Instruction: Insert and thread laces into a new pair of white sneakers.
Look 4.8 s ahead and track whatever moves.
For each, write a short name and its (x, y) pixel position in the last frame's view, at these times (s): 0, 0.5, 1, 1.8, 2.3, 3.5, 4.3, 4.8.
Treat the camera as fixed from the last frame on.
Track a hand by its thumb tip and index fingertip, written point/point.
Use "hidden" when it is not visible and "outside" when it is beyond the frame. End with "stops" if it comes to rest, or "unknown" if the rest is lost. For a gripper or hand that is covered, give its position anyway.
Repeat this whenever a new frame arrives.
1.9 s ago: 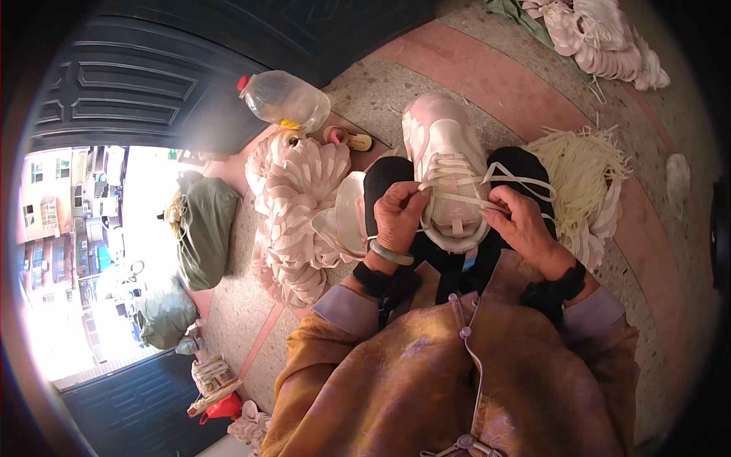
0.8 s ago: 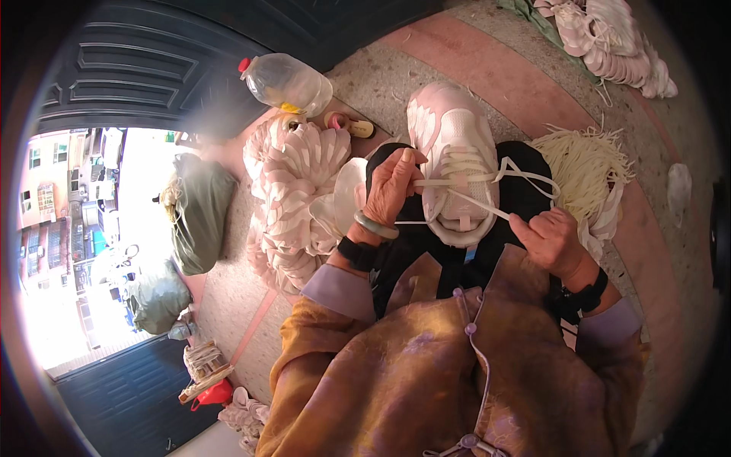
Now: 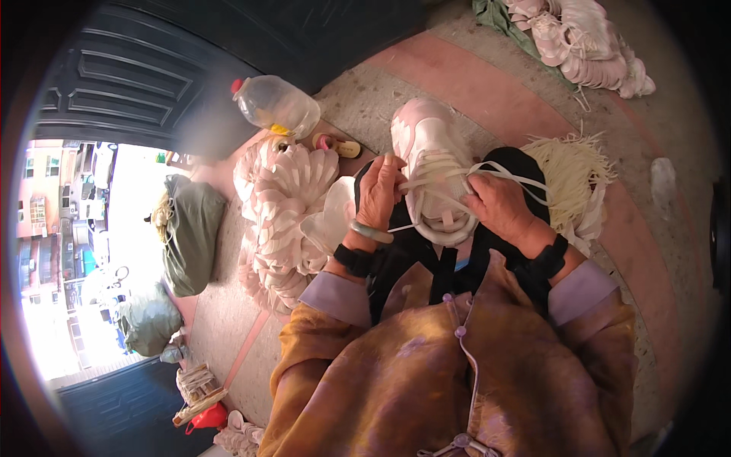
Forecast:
white and pink sneaker upper: (440, 183) (440, 163) (440, 161) (437, 182) stops
white shoelace: (445, 179) (474, 171) (466, 171) (427, 188) (439, 183) (424, 182) (433, 185) (440, 189)
left hand: (388, 156)/(405, 166) (449, 193)/(450, 187) (451, 190)/(452, 182) (305, 261)/(303, 260) (399, 205)/(394, 193) (424, 261)/(422, 259) (401, 236)/(395, 236) (397, 220)/(400, 217)
right hand: (468, 199)/(473, 186) (458, 203)/(469, 174) (464, 196)/(464, 180) (468, 197)/(468, 180) (474, 160)/(476, 171) (446, 205)/(446, 195) (487, 183)/(489, 176) (564, 211)/(569, 210)

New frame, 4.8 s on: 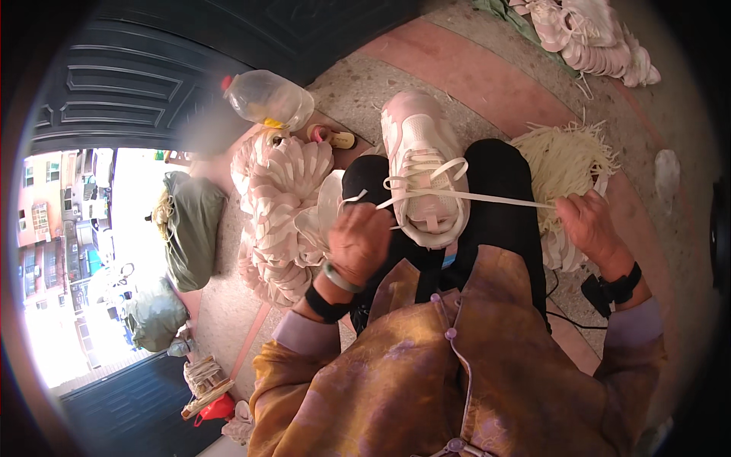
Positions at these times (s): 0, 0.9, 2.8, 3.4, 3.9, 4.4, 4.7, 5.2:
white and pink sneaker upper: (427, 183) (431, 172) (426, 160) (425, 165) (432, 180) (433, 178) (429, 178) (430, 171)
white shoelace: (429, 189) (434, 178) (431, 154) (430, 167) (435, 180) (433, 182) (429, 182) (427, 178)
left hand: (386, 220)/(388, 217) (451, 209)/(451, 202) (447, 182)/(453, 173) (453, 194)/(458, 198) (397, 228)/(396, 236) (386, 208)/(384, 191) (372, 208)/(373, 200) (294, 204)/(293, 207)
right hand: (562, 212)/(567, 211) (472, 182)/(469, 190) (466, 172)/(469, 174) (468, 179)/(470, 184) (485, 173)/(481, 174) (477, 180)/(473, 182) (485, 173)/(488, 168) (425, 217)/(426, 211)

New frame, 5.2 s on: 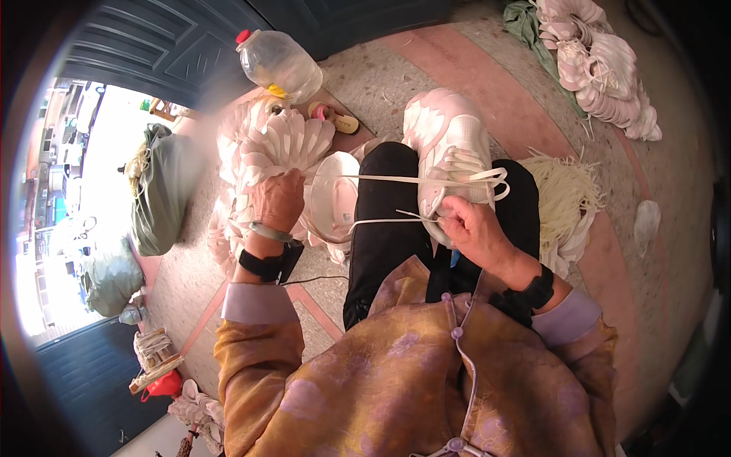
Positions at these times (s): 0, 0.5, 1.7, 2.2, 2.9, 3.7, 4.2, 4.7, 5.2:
white and pink sneaker upper: (458, 174) (454, 175) (458, 173) (459, 179) (455, 184) (455, 184) (454, 184) (442, 185) (440, 172)
white shoelace: (448, 181) (445, 179) (458, 172) (465, 184) (497, 194) (454, 185) stops
white and pink sneaker upper: (329, 200) (329, 200) (329, 200) (329, 200) (329, 200) (333, 210) (288, 160) (359, 158) (372, 172)
left hand: (301, 177)/(299, 181) (417, 180)/(421, 187) (434, 182)/(431, 167) (410, 163)/(412, 159) (330, 180)/(332, 178) (317, 216)/(313, 218) (239, 164)/(241, 182) (308, 157)/(301, 174) (368, 232)/(341, 180)
right hand: (446, 219)/(448, 213) (446, 207)/(439, 209) (444, 201)/(438, 201) (454, 211)/(451, 215) (519, 224)/(514, 227) (525, 219)/(520, 221) (491, 214)/(497, 209) (475, 207)/(486, 207) (469, 188)/(477, 190)

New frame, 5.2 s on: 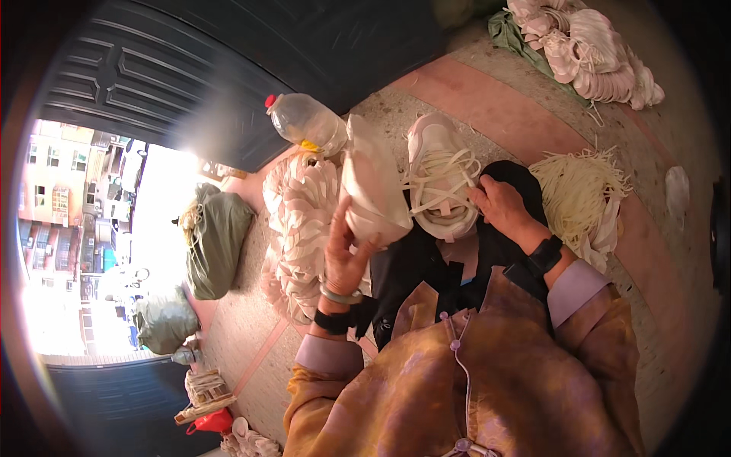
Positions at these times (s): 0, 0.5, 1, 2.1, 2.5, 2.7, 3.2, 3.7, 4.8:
white and pink sneaker upper: (372, 186) (445, 195) (445, 196) (442, 193) (442, 188) (442, 175) (449, 182) (454, 191) (445, 217)
left hand: (378, 236)/(354, 198) (465, 255)/(473, 243) (412, 218)/(399, 195) (416, 217)/(404, 199) (417, 218)/(406, 202) (415, 193)/(409, 193) (438, 194)/(427, 186) (444, 209)/(428, 195) (438, 226)/(427, 197)
right hand: (470, 191)/(481, 193) (480, 191)/(489, 191) (463, 230)/(479, 184) (477, 242)/(487, 190) (472, 233)/(482, 182) (472, 217)/(481, 178) (479, 204)/(488, 200) (480, 218)/(484, 213) (546, 229)/(551, 234)

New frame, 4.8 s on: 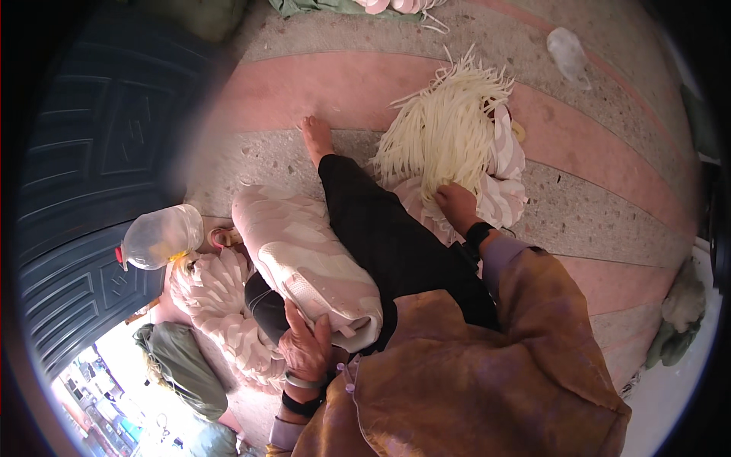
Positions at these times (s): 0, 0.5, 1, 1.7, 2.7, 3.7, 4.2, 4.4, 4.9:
white shoelace: hidden (413, 254) (382, 289) (340, 322) (344, 290) (337, 314) (311, 276) (308, 274) (303, 276)
left hand: (318, 319)/(289, 298) (334, 330)/(299, 300) (328, 355)/(331, 352) (330, 337)/(331, 334) (338, 310)/(337, 304) (332, 322)/(327, 316) (301, 287)/(289, 281) stops
right hand: (435, 197)/(444, 198) (400, 301)/(404, 292) (476, 186)/(482, 186) (359, 307)/(361, 302) (362, 289)/(343, 270) (339, 319)/(332, 315) (325, 272)/(322, 267) (324, 272)/(322, 268) (314, 273)/(314, 269)

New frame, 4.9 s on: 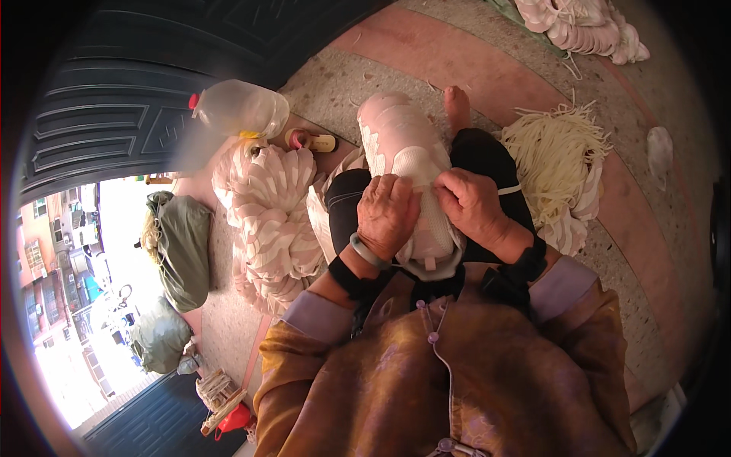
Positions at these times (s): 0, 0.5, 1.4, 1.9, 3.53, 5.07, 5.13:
white shoelace: (425, 187) (423, 185) (495, 185) (498, 180) (423, 190) (389, 194) (383, 198)
left hand: (416, 195)/(409, 185) (414, 191)/(406, 183) (408, 198)/(401, 187) (406, 202)/(394, 194) (416, 202)/(408, 190) (278, 217)/(279, 221) (256, 229)/(259, 235)
right hand: (438, 190)/(441, 186) (437, 188)/(440, 185) (427, 192)/(429, 189) (426, 186)/(429, 181) (436, 187)/(436, 186) (464, 191)/(455, 175) (466, 190)/(456, 175)

